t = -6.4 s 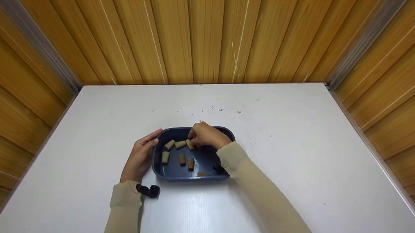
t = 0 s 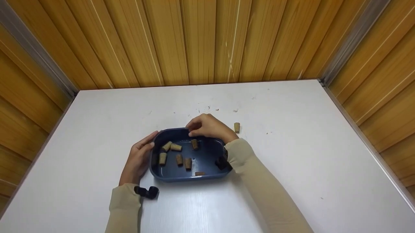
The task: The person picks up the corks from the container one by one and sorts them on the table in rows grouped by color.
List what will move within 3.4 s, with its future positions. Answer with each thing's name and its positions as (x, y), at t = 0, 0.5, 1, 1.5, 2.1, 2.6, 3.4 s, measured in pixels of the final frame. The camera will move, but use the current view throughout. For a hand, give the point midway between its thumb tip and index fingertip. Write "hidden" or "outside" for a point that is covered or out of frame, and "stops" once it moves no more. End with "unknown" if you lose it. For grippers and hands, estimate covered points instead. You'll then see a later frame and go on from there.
light tan cork: (176, 148) (176, 148) (176, 148) (175, 148) (176, 150) (178, 147) (189, 137)
right hand: (191, 134) (181, 142) (178, 147) (176, 150) (174, 152) (178, 150) (192, 139)

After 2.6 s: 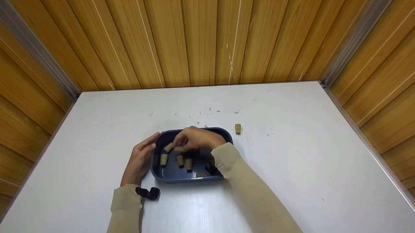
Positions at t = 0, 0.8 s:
light tan cork: (180, 148) (190, 138)
right hand: (179, 151) (193, 140)

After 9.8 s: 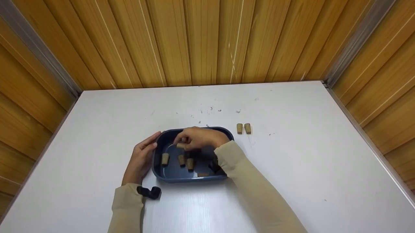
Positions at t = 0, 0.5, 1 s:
light tan cork: (182, 146) (192, 138) (207, 129)
right hand: (182, 149) (195, 140) (209, 132)

